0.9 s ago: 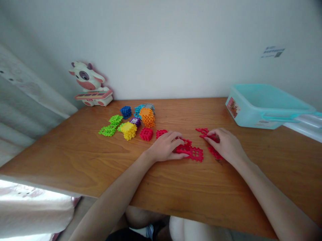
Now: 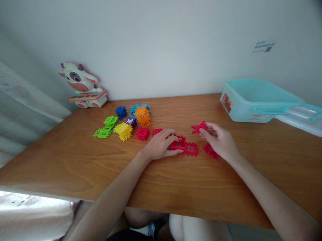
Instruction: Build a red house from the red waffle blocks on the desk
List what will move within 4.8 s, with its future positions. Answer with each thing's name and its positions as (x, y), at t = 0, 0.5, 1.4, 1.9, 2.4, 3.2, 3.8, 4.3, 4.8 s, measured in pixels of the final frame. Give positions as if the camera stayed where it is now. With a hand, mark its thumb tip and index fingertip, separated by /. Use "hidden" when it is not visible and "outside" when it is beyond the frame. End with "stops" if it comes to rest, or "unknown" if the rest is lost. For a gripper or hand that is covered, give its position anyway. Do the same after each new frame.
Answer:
red triangular waffle piece: (199, 129) (200, 130) (197, 138) (197, 139) (199, 130) (196, 134) (193, 139) (192, 143) (193, 143)
right hand: (200, 129)/(200, 126) (198, 130)/(201, 132) (193, 141)/(193, 141) (193, 141)/(192, 140) (194, 137)/(195, 128) (195, 137)/(196, 131) (190, 141)/(187, 140) (188, 146)/(185, 141) (187, 143)/(188, 145)

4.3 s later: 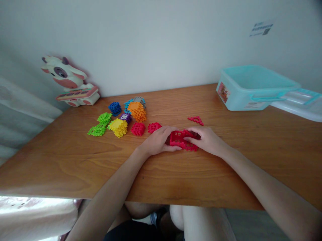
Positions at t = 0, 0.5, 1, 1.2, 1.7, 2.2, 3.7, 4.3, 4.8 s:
red waffle block house assembly: (182, 140) (182, 140) (183, 141) (183, 141) (183, 141) (181, 134) (179, 133) stops
red triangular waffle piece: (196, 120) (196, 120) (196, 120) (196, 120) (196, 120) (195, 119) (204, 120) (188, 134) (185, 135)
left hand: (180, 150)/(178, 132) (180, 150)/(179, 132) (180, 150)/(180, 132) (180, 150)/(180, 132) (181, 150)/(180, 132) (179, 141)/(175, 126) (178, 140)/(177, 126) stops
right hand: (185, 138)/(182, 134) (184, 136)/(185, 137) (184, 134)/(183, 135) (184, 138)/(184, 135) (185, 136)/(188, 139) (195, 125)/(192, 119) (196, 122)/(199, 115) (187, 139)/(186, 136) (185, 138)/(181, 134)

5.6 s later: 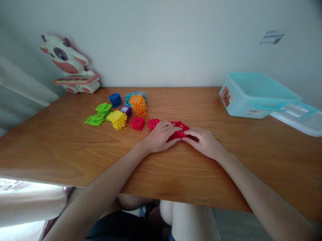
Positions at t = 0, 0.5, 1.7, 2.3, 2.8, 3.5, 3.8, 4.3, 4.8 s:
left hand: (180, 140)/(182, 130) (181, 141)/(184, 127) (181, 135)/(178, 134) (180, 140)/(180, 120) (182, 135)/(174, 117) (184, 134)/(180, 124) (183, 134)/(181, 124) (185, 140)/(182, 125) (184, 144)/(181, 125)
right hand: (183, 137)/(180, 136) (183, 137)/(179, 137) (182, 137)/(180, 138) (184, 139)/(185, 132) (189, 128)/(191, 128) (185, 132)/(188, 129) (185, 132)/(185, 128) (184, 134)/(182, 132) (185, 137)/(184, 134)

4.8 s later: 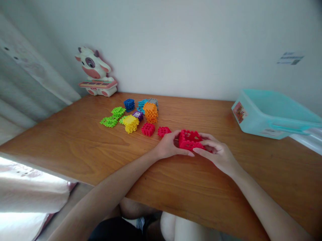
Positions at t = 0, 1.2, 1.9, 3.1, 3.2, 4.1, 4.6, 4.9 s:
red square waffle piece: (215, 158) (215, 158) (215, 158) (218, 153) (217, 152) (220, 143) (213, 148) (217, 145)
red square waffle piece: hidden (165, 134) (167, 134) (178, 143) (180, 146) (181, 140) (183, 147) (181, 139)
left hand: (194, 156)/(191, 136) (171, 142)/(168, 126) (170, 139)/(167, 131) (181, 149)/(185, 138) (182, 153)/(186, 142) (187, 149)/(187, 133) (189, 158)/(189, 141) (186, 146)/(187, 132)
right hand: (195, 149)/(194, 145) (197, 143)/(196, 139) (202, 147)/(204, 138) (210, 160)/(216, 151) (209, 159)/(214, 148) (213, 140)/(211, 140) (205, 147)/(201, 146) (205, 145)/(202, 140)

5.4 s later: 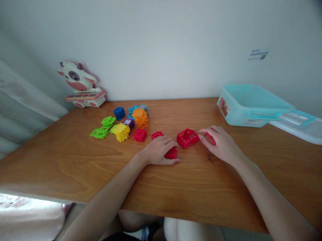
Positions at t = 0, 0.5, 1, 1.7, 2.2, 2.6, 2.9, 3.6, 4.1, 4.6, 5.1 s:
red waffle block house assembly: (188, 139) (185, 139) (183, 140) (179, 147) (179, 148) (180, 150) (180, 150) (179, 146) (179, 151) stops
red square waffle piece: (210, 139) (199, 145) (201, 144) (198, 155) (199, 155) (199, 156) (200, 157) (195, 146) (193, 140) (194, 141) (200, 139)
red square waffle piece: (171, 153) (163, 168) stops
left hand: (179, 161)/(177, 149) (182, 155)/(181, 140) (180, 152)/(182, 140) (183, 158)/(183, 156) (183, 159)/(183, 157) (184, 160)/(185, 159) (183, 160)/(185, 159) (180, 142)/(181, 137) (182, 142)/(182, 143) stops
right hand: (201, 136)/(198, 134) (188, 146)/(186, 139) (192, 146)/(187, 141) (191, 153)/(183, 151) (189, 155)/(185, 155) (190, 158)/(186, 158) (189, 161)/(188, 159) (187, 144)/(185, 144) (186, 140)/(185, 140) (187, 140)/(185, 141) (190, 138)/(190, 142)

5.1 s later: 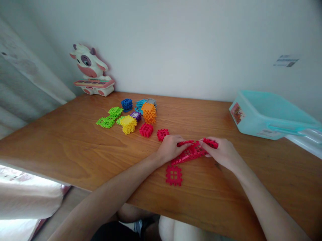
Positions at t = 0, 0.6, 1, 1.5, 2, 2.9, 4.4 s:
red square waffle piece: (210, 143) (207, 148) (213, 140) (218, 140) (201, 142) (191, 147) (194, 148)
left hand: (190, 144)/(189, 147) (191, 148)/(192, 146) (182, 148)/(187, 139) (184, 141)/(186, 135) (189, 157)/(185, 151) (188, 156)/(184, 155) (189, 157)/(191, 139)
right hand: (199, 141)/(198, 144) (197, 150)/(201, 147) (209, 139)/(209, 135) (217, 129)/(210, 132) (196, 148)/(199, 135) (196, 153)/(188, 145) (195, 154)/(192, 141)

